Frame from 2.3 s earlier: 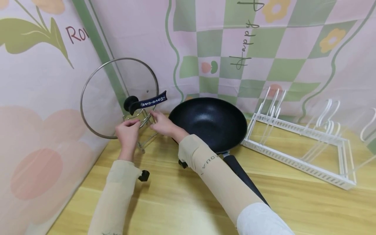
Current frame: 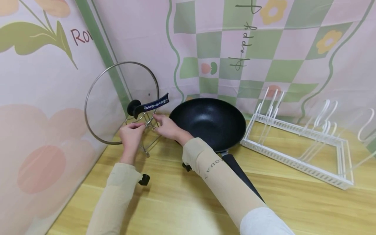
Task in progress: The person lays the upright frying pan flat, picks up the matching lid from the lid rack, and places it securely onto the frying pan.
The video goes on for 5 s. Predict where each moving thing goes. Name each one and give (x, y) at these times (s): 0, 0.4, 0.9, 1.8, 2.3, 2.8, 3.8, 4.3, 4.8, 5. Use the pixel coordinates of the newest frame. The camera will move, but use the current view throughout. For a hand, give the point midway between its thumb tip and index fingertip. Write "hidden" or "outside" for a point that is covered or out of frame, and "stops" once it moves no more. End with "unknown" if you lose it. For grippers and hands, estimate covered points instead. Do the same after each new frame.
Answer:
glass lid with black handle: (122, 103) (122, 104) (123, 105) (123, 106) (123, 107) (123, 108) (123, 111) stops
metal wire lid rack: (145, 133) (145, 134) (145, 135) (146, 137) (147, 138) (147, 139) (148, 141) (149, 142) stops
left hand: (152, 124) (153, 124) (153, 125) (154, 129) (156, 130) (156, 131) (158, 133) (158, 135) (158, 138) (157, 138)
right hand: (161, 121) (162, 122) (164, 123) (165, 125) (166, 126) (167, 127) (169, 129) (169, 131) stops

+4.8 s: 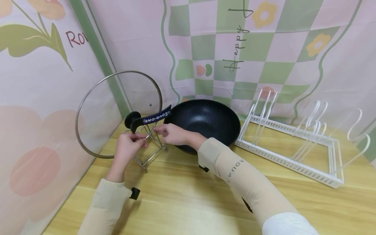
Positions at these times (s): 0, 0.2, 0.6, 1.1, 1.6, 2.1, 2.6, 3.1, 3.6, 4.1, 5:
right hand: (165, 134) (165, 135) (167, 137) (167, 138) (169, 135) (166, 126) (163, 122) (157, 120) (158, 120) (158, 119) (159, 115)

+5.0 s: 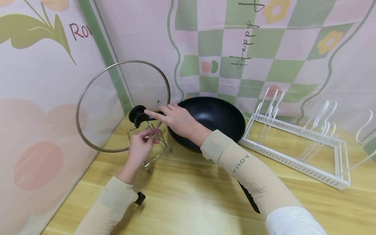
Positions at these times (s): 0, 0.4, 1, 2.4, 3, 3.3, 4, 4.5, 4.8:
glass lid with black handle: (123, 106) (124, 101) (126, 93) (138, 79) (146, 73) (150, 69) (160, 66) (168, 65) (172, 65)
left hand: (164, 133) (164, 134) (164, 134) (164, 134) (162, 132) (159, 129) (152, 123) (143, 112) (146, 111)
right hand: (164, 112) (166, 109) (170, 104) (178, 97) (185, 93) (188, 91) (197, 90) (204, 89) (207, 89)

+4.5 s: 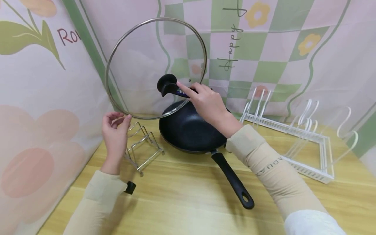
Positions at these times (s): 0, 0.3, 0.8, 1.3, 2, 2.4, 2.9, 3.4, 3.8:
glass lid with black handle: (156, 69) (160, 68) (164, 68) (169, 69) (173, 72) (176, 73) (180, 78) (183, 82) hidden
left hand: (134, 115) (136, 113) (139, 111) (145, 112) (150, 113) (154, 114) (159, 115) (163, 117) unknown
right hand: (192, 91) (195, 91) (201, 90) (205, 89) (208, 90) (211, 88) (213, 85) (216, 86) unknown

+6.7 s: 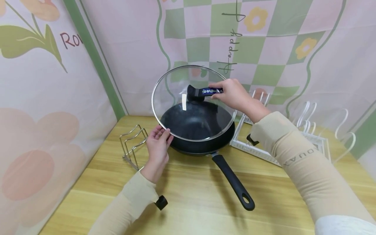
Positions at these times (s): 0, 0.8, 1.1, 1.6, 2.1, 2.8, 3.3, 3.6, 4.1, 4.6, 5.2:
glass lid with black handle: (194, 102) (196, 106) (196, 108) (196, 109) (195, 110) (195, 113) (195, 115) (195, 117) (196, 120) (196, 121) (196, 123)
left hand: (175, 128) (175, 128) (175, 128) (176, 129) (176, 130) (177, 133) (177, 135) (176, 136) (176, 137) stops
right hand: (218, 91) (217, 94) (217, 95) (215, 96) (214, 97) (212, 99) (212, 101) (211, 103) (211, 106) (212, 108) (212, 110)

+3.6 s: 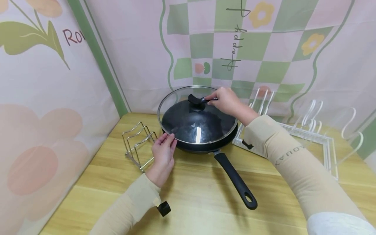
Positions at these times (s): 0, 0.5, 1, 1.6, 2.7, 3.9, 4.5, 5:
glass lid with black handle: (198, 114) (199, 118) (199, 119) (199, 121) (199, 123) stops
right hand: (214, 100) (214, 104) (215, 105) (215, 107) (216, 110) stops

